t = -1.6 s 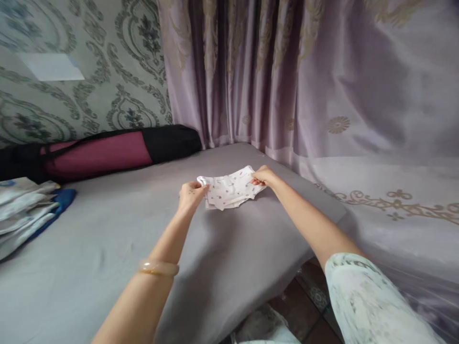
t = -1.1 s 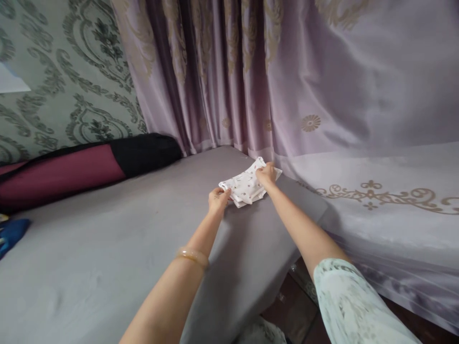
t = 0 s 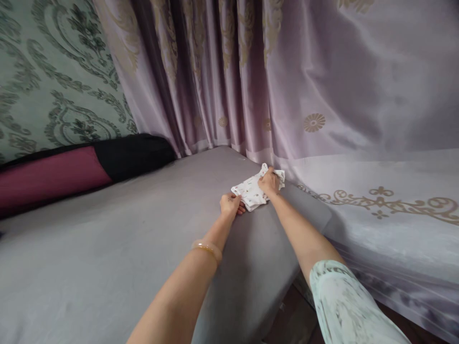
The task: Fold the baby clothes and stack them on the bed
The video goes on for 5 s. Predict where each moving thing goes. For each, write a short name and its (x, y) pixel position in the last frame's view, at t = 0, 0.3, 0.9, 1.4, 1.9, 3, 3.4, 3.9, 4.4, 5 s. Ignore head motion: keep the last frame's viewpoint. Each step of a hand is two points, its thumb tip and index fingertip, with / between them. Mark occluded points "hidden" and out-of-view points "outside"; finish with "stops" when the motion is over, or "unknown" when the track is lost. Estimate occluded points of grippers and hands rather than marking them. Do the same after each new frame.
left hand: (241, 196)/(241, 197) (241, 198)/(241, 201) (241, 197)/(242, 206) (244, 200)/(244, 202) (238, 198)/(238, 198) (179, 221)/(176, 222) (177, 220)/(174, 222) (176, 219)/(175, 219) (175, 215)/(173, 215) outside
right hand: (264, 178)/(268, 172) (265, 178)/(271, 169) (266, 175)/(269, 174) (265, 175)/(267, 174) (256, 176)/(260, 174) (232, 191)/(234, 183) (232, 195)/(231, 187) (242, 188)/(245, 182) (205, 193)/(207, 185) (150, 226)/(156, 214)

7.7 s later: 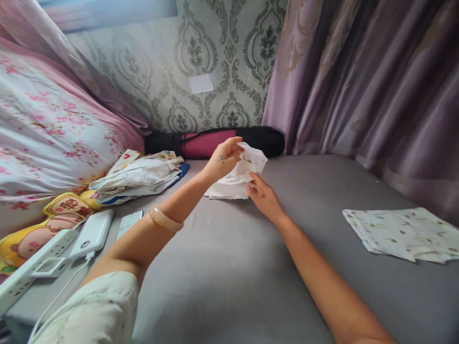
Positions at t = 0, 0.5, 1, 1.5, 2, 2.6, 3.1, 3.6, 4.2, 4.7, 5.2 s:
white long-sleeved baby shirt: (240, 172) (257, 188) (281, 206) (283, 210) (263, 197) (245, 201) (237, 178) (244, 164) (248, 166) (237, 169) (239, 208)
left hand: (243, 153)/(246, 140) (237, 157)/(233, 162) (248, 168)/(247, 176) (263, 193)/(256, 184) (221, 153)/(223, 153) (214, 174)/(210, 175) (194, 138)/(193, 137) (202, 117)/(198, 123) (203, 120)/(204, 122) (188, 121)/(191, 116) (175, 127)/(179, 125)
right hand: (245, 186)/(247, 172) (293, 156)/(291, 174) (309, 173)/(308, 171) (308, 170)/(311, 171) (289, 161)/(289, 164) (274, 170)/(274, 173) (284, 138)/(285, 141) (285, 115)/(283, 119) (283, 111)/(286, 120) (300, 121)/(294, 118) (317, 129)/(316, 128)

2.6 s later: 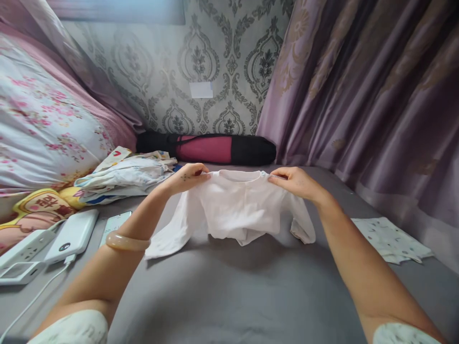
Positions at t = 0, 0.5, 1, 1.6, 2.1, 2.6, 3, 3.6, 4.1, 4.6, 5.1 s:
white long-sleeved baby shirt: (240, 205) (237, 185) (245, 173) (249, 175) (244, 180) (251, 215) (241, 238) (241, 240) (237, 222) stops
left hand: (213, 179)/(209, 180) (198, 144)/(197, 143) (208, 126)/(202, 130) (207, 128)/(207, 129) (196, 129)/(198, 124) (189, 136)/(190, 133) (215, 186)/(214, 189) (216, 187)/(216, 190) (218, 179)/(216, 181) (221, 179)/(220, 179) (219, 183)/(219, 177)
right hand: (268, 178)/(267, 181) (279, 152)/(279, 154) (281, 133)/(279, 135) (279, 129)/(281, 136) (294, 140)/(289, 136) (309, 150)/(307, 148) (262, 190)/(261, 190) (257, 193)/(256, 193) (256, 185)/(255, 185) (250, 182)/(251, 182) (271, 185)/(269, 185)

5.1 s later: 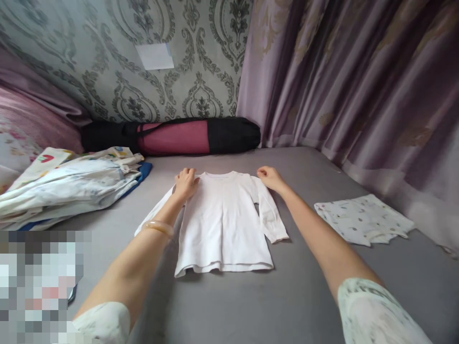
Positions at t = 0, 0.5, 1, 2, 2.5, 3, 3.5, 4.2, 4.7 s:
left hand: (198, 179)/(197, 172) (239, 188)/(243, 186) (246, 185)/(249, 182) (246, 186)/(250, 181) (259, 193)/(253, 181) (261, 195)/(253, 181) (261, 194)/(251, 180) (257, 197)/(248, 185) (219, 220)/(214, 215)
right hand: (258, 174)/(255, 173) (273, 215)/(280, 219) (290, 198)/(293, 199) (304, 178)/(303, 182) (305, 185)/(306, 185) (306, 184)/(302, 183) (259, 190)/(259, 183) (271, 187)/(271, 178) (228, 182)/(233, 173)

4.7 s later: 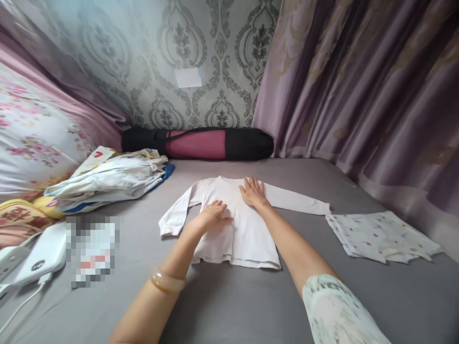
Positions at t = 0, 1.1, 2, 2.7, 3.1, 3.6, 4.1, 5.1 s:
left hand: (231, 219)/(227, 214) (175, 233)/(177, 229) (140, 198)/(142, 198) (172, 191)/(175, 187) (194, 194)/(192, 187) (172, 198)/(173, 188) (187, 222)/(182, 227) (193, 247)/(198, 242)
right hand: (241, 186)/(245, 179) (206, 185)/(212, 180) (205, 186)/(210, 179) unknown

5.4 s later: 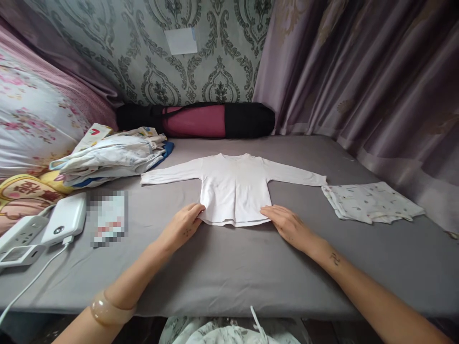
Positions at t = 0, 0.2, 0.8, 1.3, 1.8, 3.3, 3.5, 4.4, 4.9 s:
left hand: (197, 217)/(206, 212) (186, 205)/(195, 204) (184, 218)/(192, 224) (198, 177)/(195, 185) (198, 176)/(198, 178) (215, 201)/(212, 186) (226, 192)/(217, 192) (269, 195)/(265, 182) (278, 216)/(271, 198)
right hand: (277, 219)/(258, 214) (283, 210)/(262, 209) (288, 218)/(279, 228) (241, 185)/(241, 175) (234, 203)/(232, 189) (249, 241)/(237, 219) (259, 229)/(250, 232) (276, 179)/(271, 180) (255, 176)/(252, 171)

